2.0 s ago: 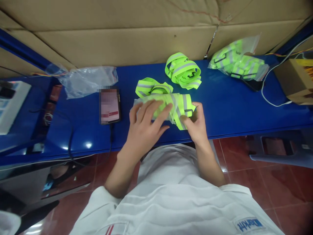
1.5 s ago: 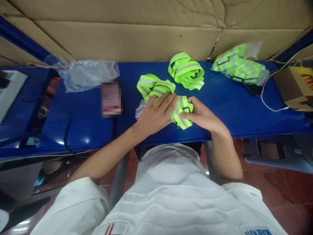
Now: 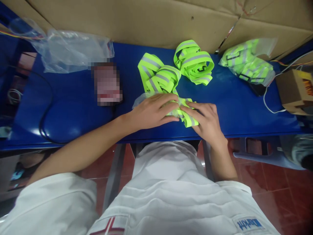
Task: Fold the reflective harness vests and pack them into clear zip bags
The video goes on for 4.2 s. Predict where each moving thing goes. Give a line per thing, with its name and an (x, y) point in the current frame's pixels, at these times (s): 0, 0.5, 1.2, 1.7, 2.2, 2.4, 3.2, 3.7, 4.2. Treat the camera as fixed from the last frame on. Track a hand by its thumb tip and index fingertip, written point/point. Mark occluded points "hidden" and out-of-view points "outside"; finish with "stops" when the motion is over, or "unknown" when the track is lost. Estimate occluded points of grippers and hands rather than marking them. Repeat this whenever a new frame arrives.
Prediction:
folded neon reflective harness vest: (179, 110) (177, 109) (176, 109) (175, 110) (175, 108) (174, 107) (172, 106) (163, 105) (164, 113)
clear zip bag with red seal: (152, 106) (152, 104) (152, 104) (153, 104) (154, 104) (153, 105) (152, 105) (154, 106) (160, 111)
left hand: (179, 121)/(177, 107) (178, 123)/(181, 107) (176, 119)/(182, 102) (174, 114)/(184, 106) (174, 116)/(185, 102) (175, 118)/(185, 103) (178, 118)/(180, 98) (176, 118)/(183, 102) (180, 117)/(182, 109)
right hand: (187, 118)/(180, 108) (183, 117)/(179, 109) (181, 125)/(177, 110) (180, 113)/(186, 105) (180, 123)/(184, 111) (184, 118)/(184, 114) (189, 116)/(184, 106) (181, 120)/(172, 115) (180, 138)/(171, 119)

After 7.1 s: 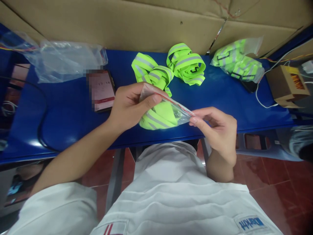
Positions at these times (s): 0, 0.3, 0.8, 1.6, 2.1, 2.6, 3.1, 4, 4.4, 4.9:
folded neon reflective harness vest: (158, 115) (158, 116) (159, 116) (163, 121) (163, 124) (163, 125) (165, 127) (168, 132) (167, 135) (184, 118)
clear zip bag with red seal: (163, 110) (163, 110) (164, 110) (167, 115) (167, 117) (166, 120) (167, 122) (170, 126) (170, 130) (188, 116)
left hand: (164, 97)/(166, 95) (162, 98)/(165, 96) (165, 97)/(165, 97) (172, 104)/(169, 104) (175, 108)/(171, 109) (175, 111)/(175, 112) (178, 116)/(178, 114) (181, 137)/(186, 99) (178, 139)/(182, 97) (177, 131)/(180, 94)
right hand: (189, 119)/(189, 116) (190, 116)/(191, 120) (189, 117)/(190, 119) (186, 118)/(186, 120) (182, 120)/(182, 122) (180, 120)/(182, 123) (180, 118)/(180, 121) (183, 114)/(183, 117) (178, 113)/(180, 116) (203, 94)/(203, 98)

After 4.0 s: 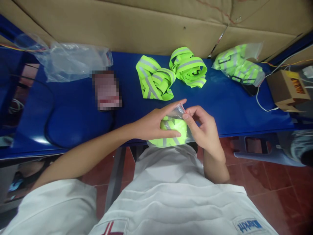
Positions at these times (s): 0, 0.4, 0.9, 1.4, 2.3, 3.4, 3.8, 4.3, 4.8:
folded neon reflective harness vest: (169, 132) (168, 135) (186, 119) (229, 82) (255, 79) stops
clear zip bag with red seal: (172, 127) (172, 131) (190, 117) (234, 80) (258, 78) stops
crinkled empty clear zip bag: (79, 61) (79, 61) (79, 61) (79, 61) (144, 45) (96, 34) stops
neon reflective harness vest with black buckle: (188, 67) (188, 67) (188, 67) (188, 67) (188, 67) (191, 70) (188, 76) (181, 77) (178, 78)
loosely bundled neon reflective harness vest: (155, 79) (155, 79) (155, 79) (155, 79) (155, 79) (155, 79) (154, 72) (145, 65) (145, 65)
left hand: (182, 137)/(187, 101) (179, 139)/(183, 98) (178, 132)/(182, 96) (173, 110)/(178, 106) (153, 75)/(154, 70) (136, 68)/(138, 59) (166, 93)/(167, 83) (167, 94)/(173, 79) (173, 99)/(164, 105)
right hand: (184, 115)/(184, 118) (180, 114)/(182, 116) (204, 96)/(204, 100) (253, 65)/(261, 55) (215, 68)/(199, 75) (202, 65)/(202, 59) (213, 65)/(190, 78) (187, 84)/(193, 68) (192, 74)/(193, 72)

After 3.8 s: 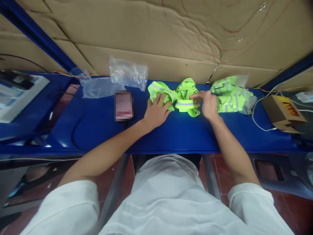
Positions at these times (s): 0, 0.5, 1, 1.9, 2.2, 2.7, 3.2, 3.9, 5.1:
neon reflective harness vest with black buckle: (187, 98) (182, 98) (180, 99) (174, 104) (177, 110) (180, 108) (179, 109) (186, 104) (185, 113)
left hand: (170, 110)/(171, 102) (170, 111)/(176, 100) (175, 115)/(167, 119) (174, 115)/(174, 105) (170, 116)/(172, 111) (172, 113)/(176, 111) (173, 109)/(172, 111) (170, 104)/(173, 101) (179, 118)/(172, 100)
right hand: (206, 91)/(190, 99) (188, 103)/(193, 91) (191, 96)/(192, 94) (178, 109)/(175, 102) (176, 115)/(175, 99) (181, 109)/(179, 95) (182, 106)/(179, 105) (211, 87)/(204, 89) unknown

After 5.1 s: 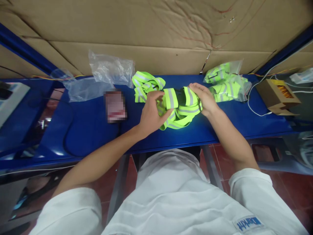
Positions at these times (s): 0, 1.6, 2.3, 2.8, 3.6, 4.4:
neon reflective harness vest with black buckle: (180, 106) (174, 107) (182, 90) (171, 55) (171, 87) (183, 96)
left hand: (175, 113)/(165, 95) (157, 95)/(154, 97) (152, 98)/(144, 79) (96, 27)/(82, 11) (140, 71)/(142, 68) (169, 101)/(175, 89)

